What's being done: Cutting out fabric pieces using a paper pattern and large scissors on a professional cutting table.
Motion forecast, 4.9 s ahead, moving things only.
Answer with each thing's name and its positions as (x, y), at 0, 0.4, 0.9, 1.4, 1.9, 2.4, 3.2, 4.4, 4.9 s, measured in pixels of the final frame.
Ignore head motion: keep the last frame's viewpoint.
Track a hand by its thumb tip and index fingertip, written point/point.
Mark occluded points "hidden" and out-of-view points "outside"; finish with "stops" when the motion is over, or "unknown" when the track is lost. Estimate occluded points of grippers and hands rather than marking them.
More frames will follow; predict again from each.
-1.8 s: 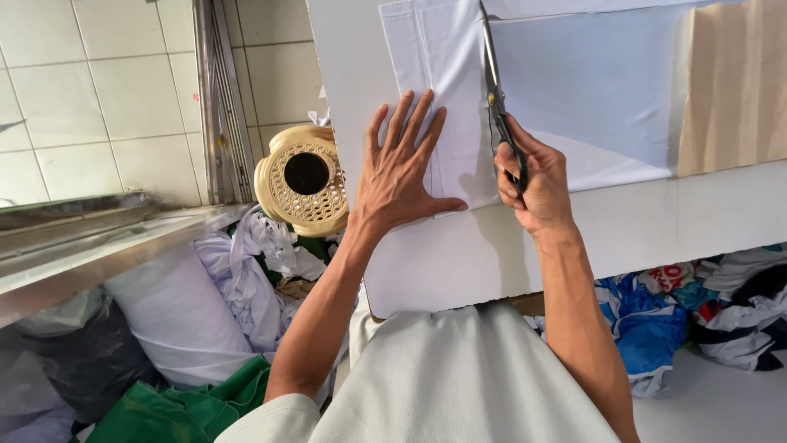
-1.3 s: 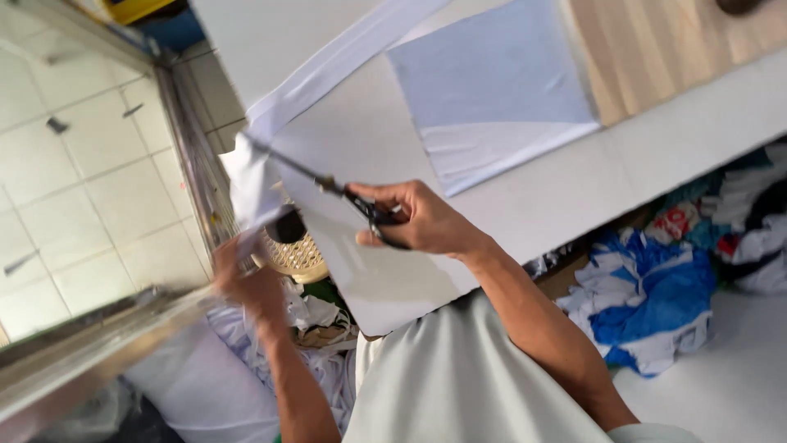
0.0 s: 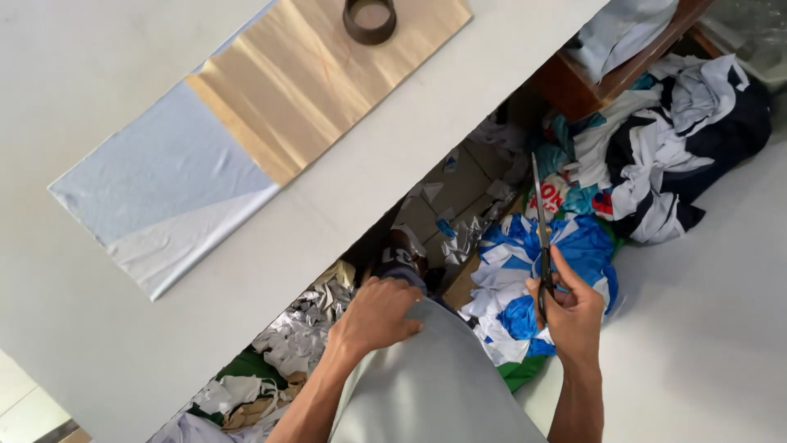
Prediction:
large black scissors: (544, 240) (556, 112) (551, 0) outside outside stops
brown paper pattern: (322, 76) (322, 76) (322, 76) (322, 76) (322, 76) (322, 76) (337, 70) hidden outside
dark ring weight: (369, 17) (369, 17) (369, 17) (369, 17) (369, 17) outside outside stops
left hand: (423, 325)/(419, 300) (451, 258)/(447, 236) (474, 50)/(463, 18) outside (443, 125)/(443, 143) (410, 114)/(431, 138) (403, 112)/(428, 133) (401, 106)/(425, 130) (290, 206)/(272, 197)
right hand: (531, 282)/(552, 249) (542, 155)/(557, 128) (543, 48)/(559, 20) outside (415, 19)/outside outside outside unknown

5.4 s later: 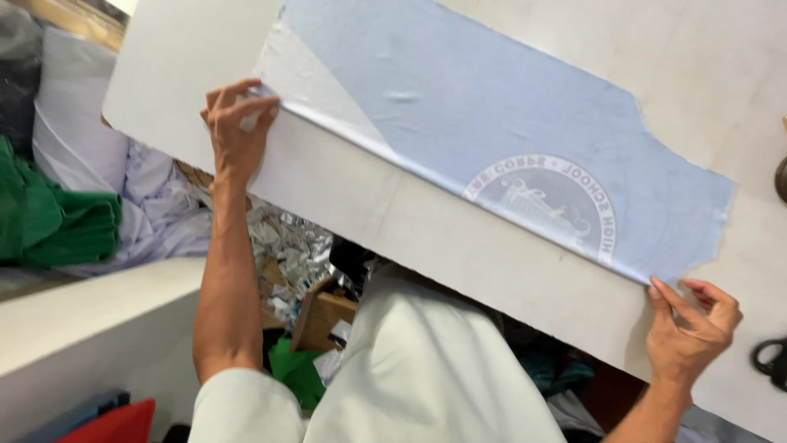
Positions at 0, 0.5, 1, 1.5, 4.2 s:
light blue shaped fabric panel: (492, 141) (478, 142) (466, 162) (460, 167) hidden
left hand: (277, 108)/(278, 98) (267, 122)/(263, 120) (272, 38)/(272, 43) (271, 123)/(268, 120) outside
right hand: (654, 282)/(664, 278) (655, 312)/(668, 305) (716, 266)/(723, 267) (650, 305)/(666, 299) outside

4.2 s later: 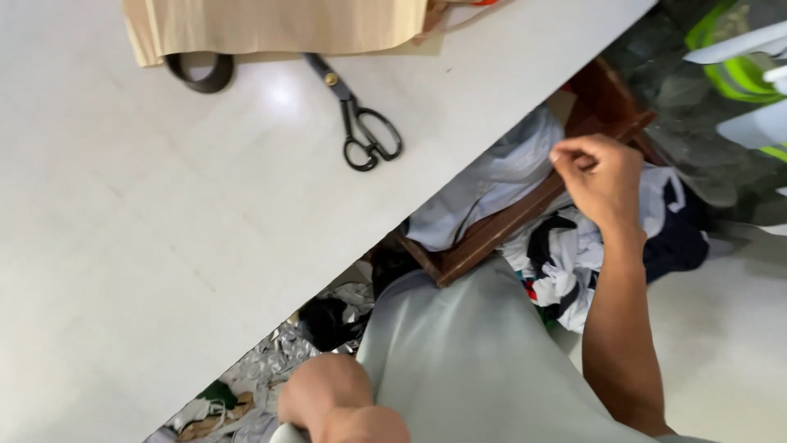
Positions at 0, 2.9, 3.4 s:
white-bordered printed fabric sheet: hidden (84, 390) (113, 322)
left hand: (326, 394)/(335, 386) outside outside
right hand: (551, 153)/(557, 150) (363, 289)/(287, 285) (303, 296)/(297, 268)

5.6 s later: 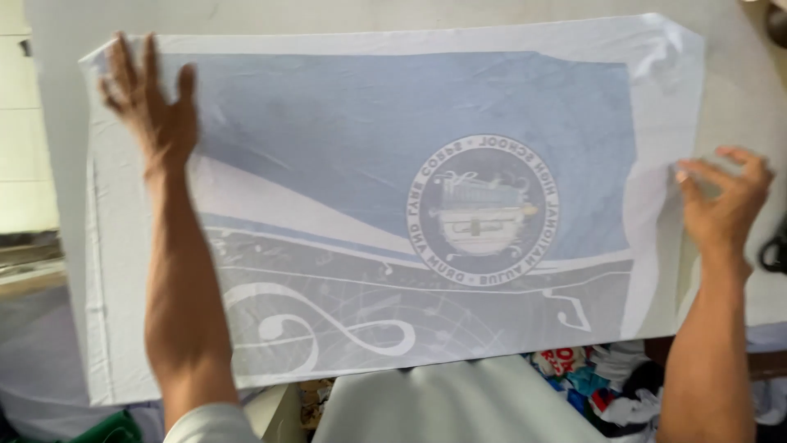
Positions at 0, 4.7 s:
white-bordered printed fabric sheet: (393, 203) (451, 70)
left hand: (189, 64)/(148, 33) outside

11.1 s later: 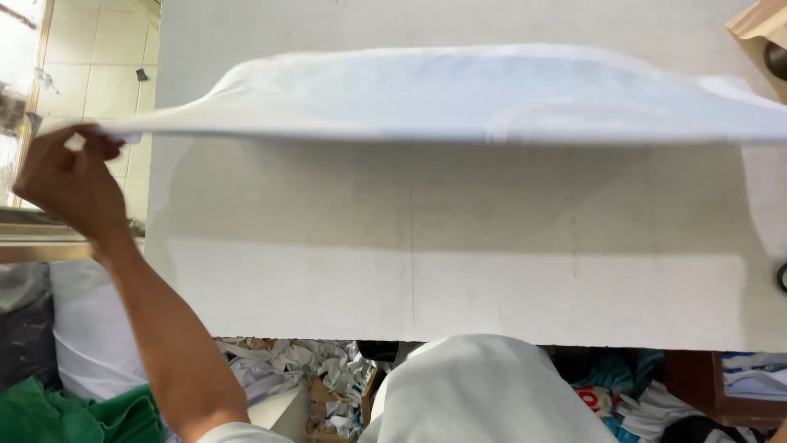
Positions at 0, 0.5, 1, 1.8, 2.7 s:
brown paper pattern: (762, 22) (762, 22) (762, 22) (762, 22) outside
white-bordered printed fabric sheet: (443, 98) (469, 156) (468, 165) stops
left hand: (96, 128)/(102, 122) (218, 234)/(216, 228) (225, 190)/(227, 179) (262, 177)/(241, 161) (356, 225)/(343, 219)

